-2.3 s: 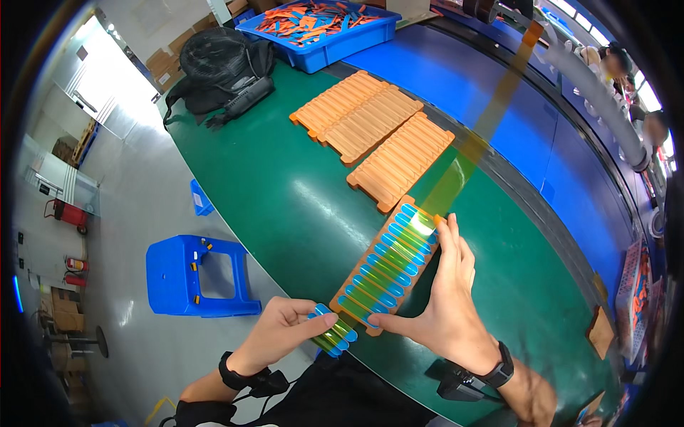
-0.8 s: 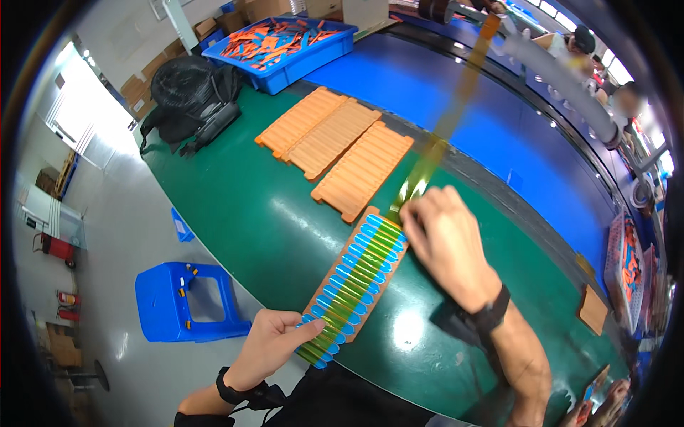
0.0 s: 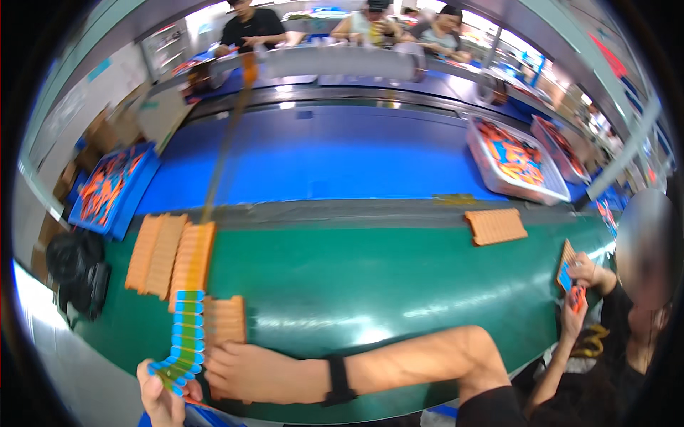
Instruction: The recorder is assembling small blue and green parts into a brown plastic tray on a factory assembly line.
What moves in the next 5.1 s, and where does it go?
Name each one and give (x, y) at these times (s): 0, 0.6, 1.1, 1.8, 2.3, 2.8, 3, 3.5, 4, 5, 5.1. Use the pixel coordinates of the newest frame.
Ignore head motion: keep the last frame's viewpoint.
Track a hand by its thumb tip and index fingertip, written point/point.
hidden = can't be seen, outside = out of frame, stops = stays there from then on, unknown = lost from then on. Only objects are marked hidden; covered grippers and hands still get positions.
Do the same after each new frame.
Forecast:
yellow tape strip with blue parts: (186, 344) (204, 336) (222, 325) (236, 323) (236, 321) (234, 318) (233, 319) (237, 319) (239, 326) (244, 338) (245, 337)
brown grooved plastic tray: (227, 342) (407, 301) (499, 275) stops
left hand: (146, 373)/(160, 357) (209, 372)/(224, 358) (231, 324)/(244, 316) (244, 277)/(247, 303) (240, 287)/(248, 311) (238, 293)/(243, 314) (240, 293)/(245, 306) (235, 291)/(253, 297) (241, 295)/(248, 307) (243, 299)/(260, 309) (242, 299)/(258, 309)
right hand: (237, 393)/(220, 375) (372, 328)/(384, 294) (483, 281)/(495, 258) (369, 277)/(361, 263) (369, 281)/(362, 265) stops

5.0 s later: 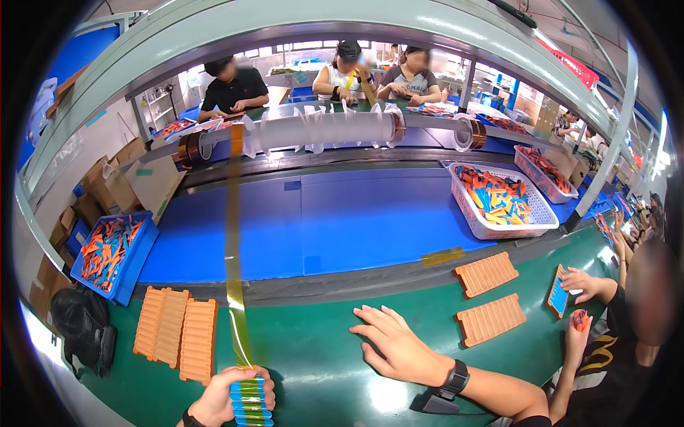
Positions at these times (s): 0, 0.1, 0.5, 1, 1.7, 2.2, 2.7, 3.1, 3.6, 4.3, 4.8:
left hand: (246, 370)/(262, 377) (244, 369)/(260, 378) (242, 368)/(262, 378) (243, 366)/(261, 377) (238, 371)/(261, 381) (250, 365)/(254, 381) (252, 366)/(258, 378) (249, 372)/(259, 380) (229, 371)/(246, 380) (258, 369)/(260, 379) (245, 375)/(258, 381)
right hand: (367, 347)/(357, 329) (367, 346)/(357, 329) (366, 348)/(356, 330) (366, 347)/(357, 329) (551, 327)/(532, 249) unknown

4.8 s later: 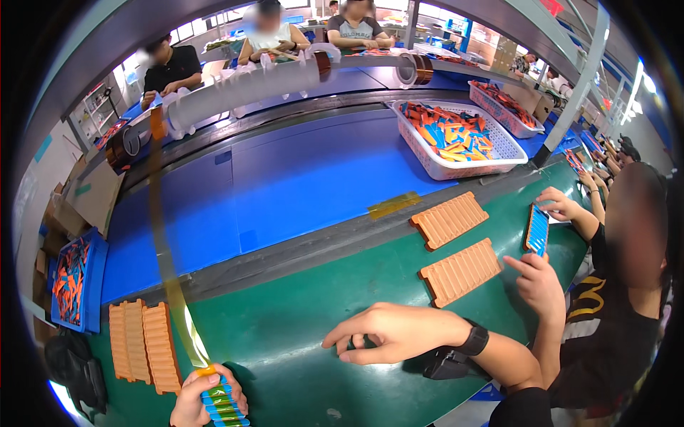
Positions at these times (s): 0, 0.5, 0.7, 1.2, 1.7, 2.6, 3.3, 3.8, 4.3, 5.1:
yellow tape strip with blue parts: (222, 406) (223, 405) (219, 400) (219, 408) (223, 416) (223, 412) (229, 419) (230, 423) stops
brown grooved plastic tray: (537, 231) (537, 231) (537, 231) (537, 231) (537, 231) (483, 249) (388, 330) (368, 324) (381, 320) (289, 348)
right hand: (351, 356)/(331, 344) (342, 338)/(330, 334) (342, 339)/(328, 335) (341, 337)/(329, 334) (341, 352)/(330, 348) (498, 272)/(483, 231) (402, 349)/(383, 302) (378, 343)/(359, 309) (432, 339)/(418, 267) (351, 359)/(327, 328)

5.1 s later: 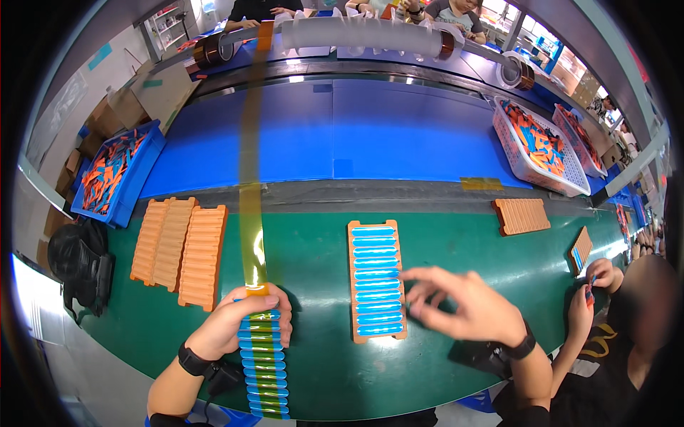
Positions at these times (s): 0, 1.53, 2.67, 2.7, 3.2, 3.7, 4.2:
yellow tape strip with blue parts: (263, 358) (231, 362) (266, 408) (266, 406) (263, 398) (263, 354) (213, 347)
brown grooved plastic tray: (376, 281) (328, 282) (245, 350) stops
left hand: (274, 298)/(286, 306) (226, 313)/(232, 310) (253, 398)/(268, 400) (253, 397)/(267, 398) (254, 393)/(270, 401) (255, 392)/(266, 393) (191, 398)/(204, 399)
right hand: (420, 312)/(407, 273) (363, 310)/(355, 216) (299, 339)/(276, 298) (299, 336)/(277, 296) (277, 396)/(268, 391) (272, 246)/(273, 243) (314, 374)/(304, 368)

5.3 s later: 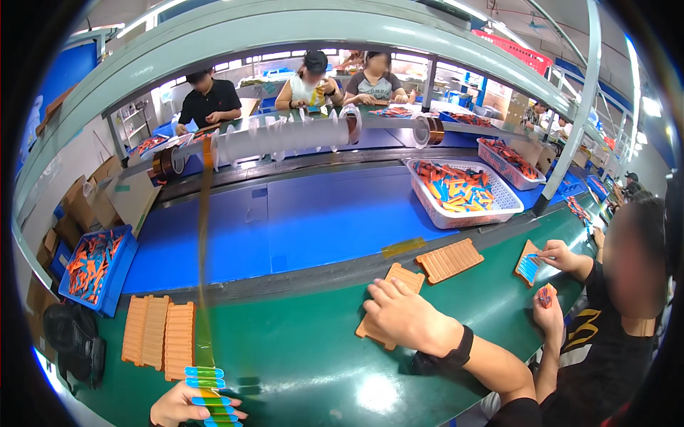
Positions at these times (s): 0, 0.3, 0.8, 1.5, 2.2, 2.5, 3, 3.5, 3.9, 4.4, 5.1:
yellow tape strip with blue parts: (212, 397) (224, 386) (210, 400) (239, 417) (239, 389) (234, 383) stops
left hand: (210, 418)/(231, 393) (222, 395)/(231, 371) (206, 397)/(215, 385) (244, 393)/(249, 391) (247, 381)/(254, 384) (241, 372)/(258, 375) (235, 367)/(254, 378) (230, 363)/(258, 370) (232, 375)/(259, 369) (249, 378)/(257, 370) (244, 380)/(259, 368)
right hand: (381, 317)/(374, 303) (332, 385)/(317, 378) (311, 413)/(296, 408) (326, 401)/(308, 403) (313, 408)/(303, 403) (315, 408)/(302, 404) (304, 403)/(287, 395) (314, 409)/(299, 406) stops

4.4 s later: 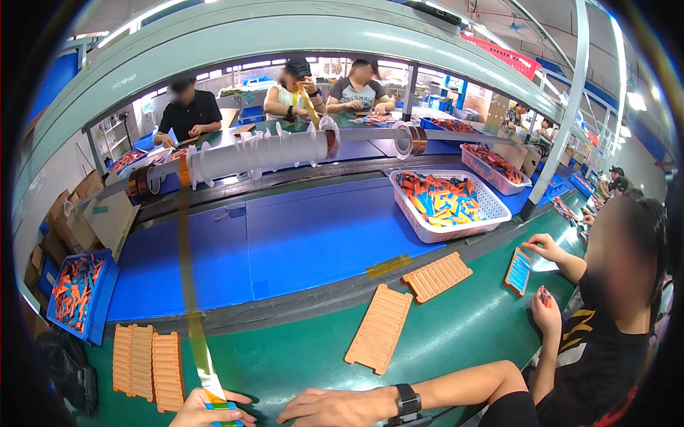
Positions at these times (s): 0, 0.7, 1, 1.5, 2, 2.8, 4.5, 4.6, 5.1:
brown grooved plastic tray: (378, 329) (378, 329) (378, 329) (378, 329) (378, 329) (378, 329) (378, 329) (380, 326) (454, 275)
left hand: (239, 409)/(247, 398) (235, 411)/(249, 397) (227, 410)/(249, 397) (226, 403)/(243, 400) (228, 405)/(239, 404) (232, 403)/(243, 403) (214, 404)/(232, 412) (212, 399)/(234, 411) (229, 410)/(240, 415)
right hand: outside outside outside outside outside outside (328, 389)/(316, 366) (349, 371)/(341, 341) (430, 292)/(439, 273)

